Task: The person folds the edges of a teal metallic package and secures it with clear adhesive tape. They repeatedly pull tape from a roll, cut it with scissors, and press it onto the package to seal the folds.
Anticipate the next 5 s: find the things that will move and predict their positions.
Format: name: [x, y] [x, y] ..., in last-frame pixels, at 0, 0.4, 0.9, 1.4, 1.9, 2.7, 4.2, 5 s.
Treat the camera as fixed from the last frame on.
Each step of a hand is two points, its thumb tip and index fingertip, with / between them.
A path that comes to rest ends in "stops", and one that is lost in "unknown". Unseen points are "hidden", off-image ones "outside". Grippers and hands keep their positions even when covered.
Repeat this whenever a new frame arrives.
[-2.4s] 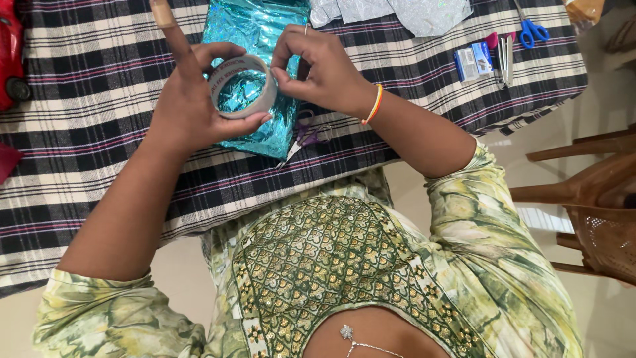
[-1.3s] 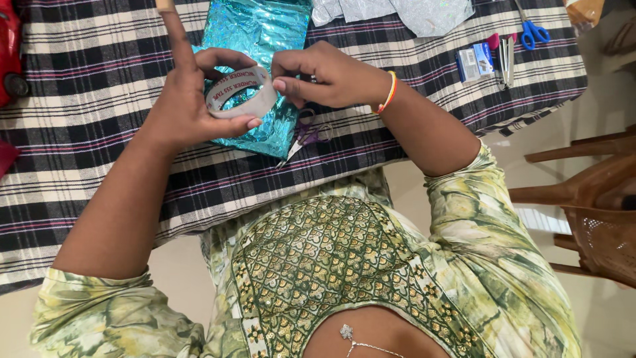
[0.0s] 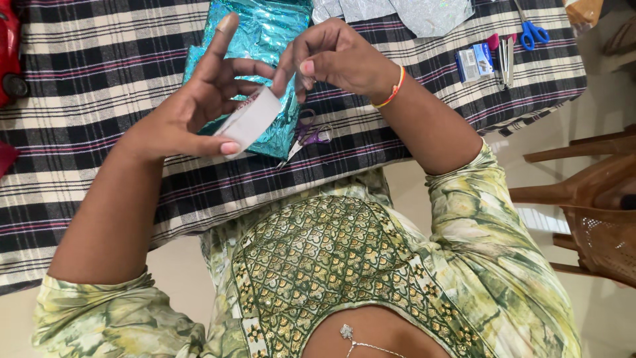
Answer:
roll of clear adhesive tape: [248, 121] [256, 116] [258, 124] [257, 142] [260, 140] [229, 115] [239, 124] [237, 121]
small purple-handled scissors: [302, 138] [302, 138] [302, 138] [302, 138] [302, 138] [311, 140] [313, 110] [316, 102]
left hand: [236, 150]/[228, 19] [270, 122]/[203, 11] [263, 123]/[177, 11] [259, 142]/[270, 63] [258, 146]/[171, 22] [237, 128]/[107, 37] [253, 141]/[139, 12] [253, 139]/[139, 16]
right hand: [306, 66]/[314, 83] [303, 64]/[308, 74] [308, 71]/[320, 76] [313, 76]/[320, 84] [313, 73]/[322, 82] [336, 138]/[324, 118] [341, 131]/[338, 124] [349, 133]/[341, 125]

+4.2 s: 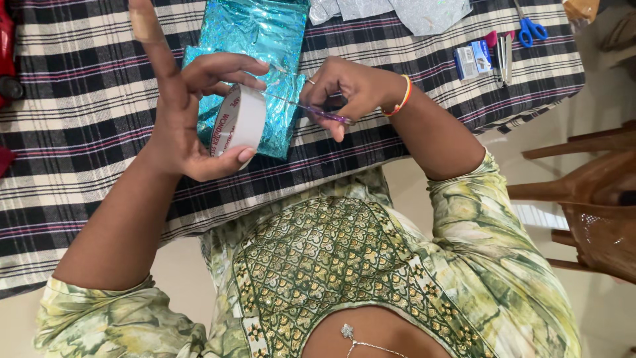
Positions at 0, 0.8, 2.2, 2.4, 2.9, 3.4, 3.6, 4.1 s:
roll of clear adhesive tape: [238, 124] [237, 121] [245, 127] [238, 122] [234, 119] [235, 120] [250, 129] [268, 142]
small purple-handled scissors: [312, 109] [315, 102] [313, 110] [320, 104] [335, 70] [341, 67] stops
left hand: [252, 142]/[137, 13] [253, 140]/[137, 17] [263, 146]/[171, 15] [255, 141]/[150, 15] [252, 136]/[142, 24] [256, 141]/[150, 14] [268, 149]/[185, 15] [283, 166]/[246, 41]
right hand: [341, 131]/[337, 124] [348, 134]/[340, 125] [337, 139]/[341, 125] [341, 135]/[334, 115] [351, 100]/[348, 41] [360, 78]/[357, 65] [333, 44]/[327, 44] [316, 81]/[312, 89]

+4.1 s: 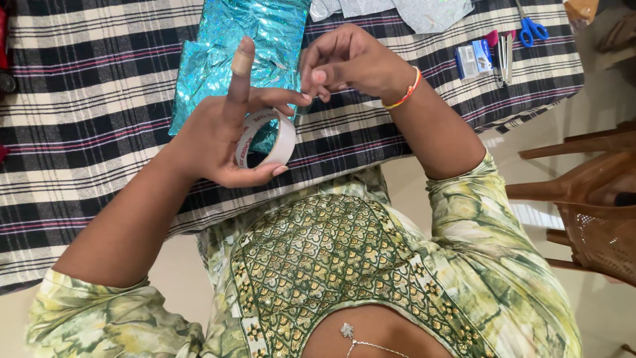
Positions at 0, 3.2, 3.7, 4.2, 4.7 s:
roll of clear adhesive tape: [266, 139] [86, 79] stops
left hand: [282, 163]/[246, 36] [254, 60]/outside [250, 58]/outside [253, 60]/outside [252, 56]/outside
right hand: [316, 78]/[312, 86] [306, 14]/[304, 8] [287, 57]/[287, 52] [288, 50]/[289, 45] [293, 41]/[293, 38]

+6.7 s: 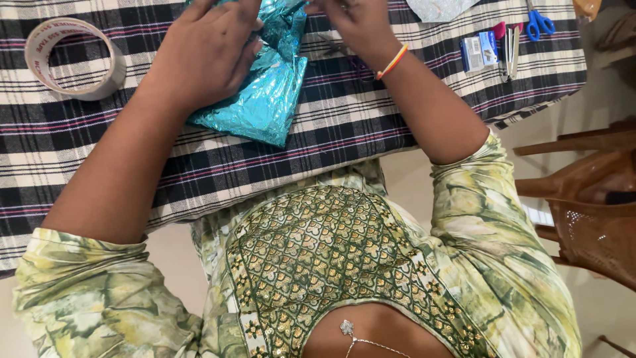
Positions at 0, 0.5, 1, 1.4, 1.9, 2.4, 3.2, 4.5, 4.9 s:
roll of clear adhesive tape: [75, 59] [75, 59] [75, 59] [75, 59] [75, 59] [75, 59] [75, 59] [148, 29] [244, 61]
left hand: [254, 44]/outside [256, 50]/[259, 2] [260, 58]/[273, 19] [263, 63]/[277, 23] [261, 59]/[273, 10] [261, 60]/outside [261, 61]/outside [162, 66]/outside [251, 105]/outside

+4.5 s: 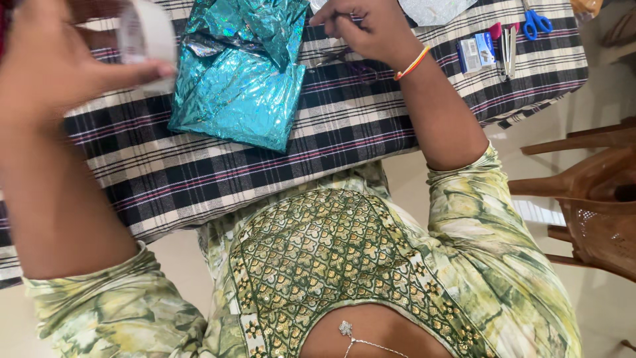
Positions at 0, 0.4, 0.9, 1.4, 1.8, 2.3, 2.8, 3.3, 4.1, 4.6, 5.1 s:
roll of clear adhesive tape: [147, 42] [234, 67] [255, 82] [258, 81] [260, 95] [271, 113] [284, 115] [279, 124] [282, 119] [253, 95] [245, 89]
small purple-handled scissors: [344, 59] [344, 59] [344, 59] [344, 59] [344, 59] [344, 59] [344, 59] [344, 59] [344, 59] [344, 59] [321, 68]
left hand: [163, 77]/[113, 4] [248, 110]/outside [273, 125]/outside [279, 108]/outside [273, 126]/outside [267, 150]/outside [296, 135]/[196, 1] [289, 151]/[201, 8] [293, 151]/[198, 27] [280, 133]/[125, 38] [272, 126]/[100, 39]
right hand: [341, 20]/[319, 22] [306, 39]/[297, 24] [284, 73]/[282, 55] [283, 54]/[285, 50] [297, 29]/[293, 38] [306, 48]/[305, 56] [304, 51]/[304, 50] [311, 57]/[312, 59] [334, 24]/[323, 47] [363, 70]/[366, 38] [360, 76]/[351, 42]

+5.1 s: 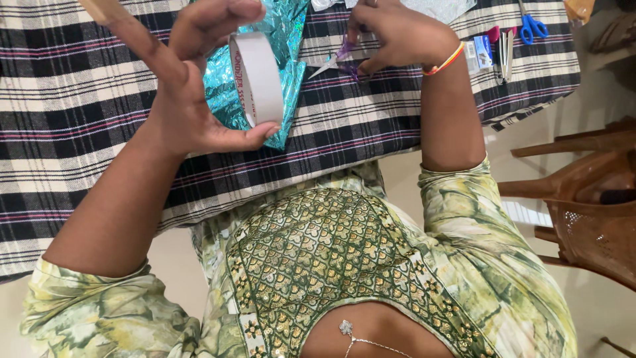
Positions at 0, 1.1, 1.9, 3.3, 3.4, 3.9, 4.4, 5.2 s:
roll of clear adhesive tape: [255, 82] [278, 104] [278, 108] [269, 99] [270, 98] [280, 113] [278, 120] [109, 18]
small purple-handled scissors: [337, 63] [334, 79] [343, 64] [356, 30] [354, 33] hidden hidden [356, 42]
left hand: [276, 120]/[111, 22] [292, 144]/[166, 22] [293, 147]/[169, 21] [287, 139]/[175, 22] [288, 139]/[178, 19] [298, 151]/[242, 6] [293, 153]/[268, 17] [122, 41]/[87, 44]
right hand: [362, 73]/[354, 38] [369, 108]/[368, 97] [355, 88]/[365, 94] [372, 36]/[377, 30] [362, 24]/[369, 21] [325, 35]/[321, 44] [326, 41]/[326, 49] [326, 19]/[327, 24]

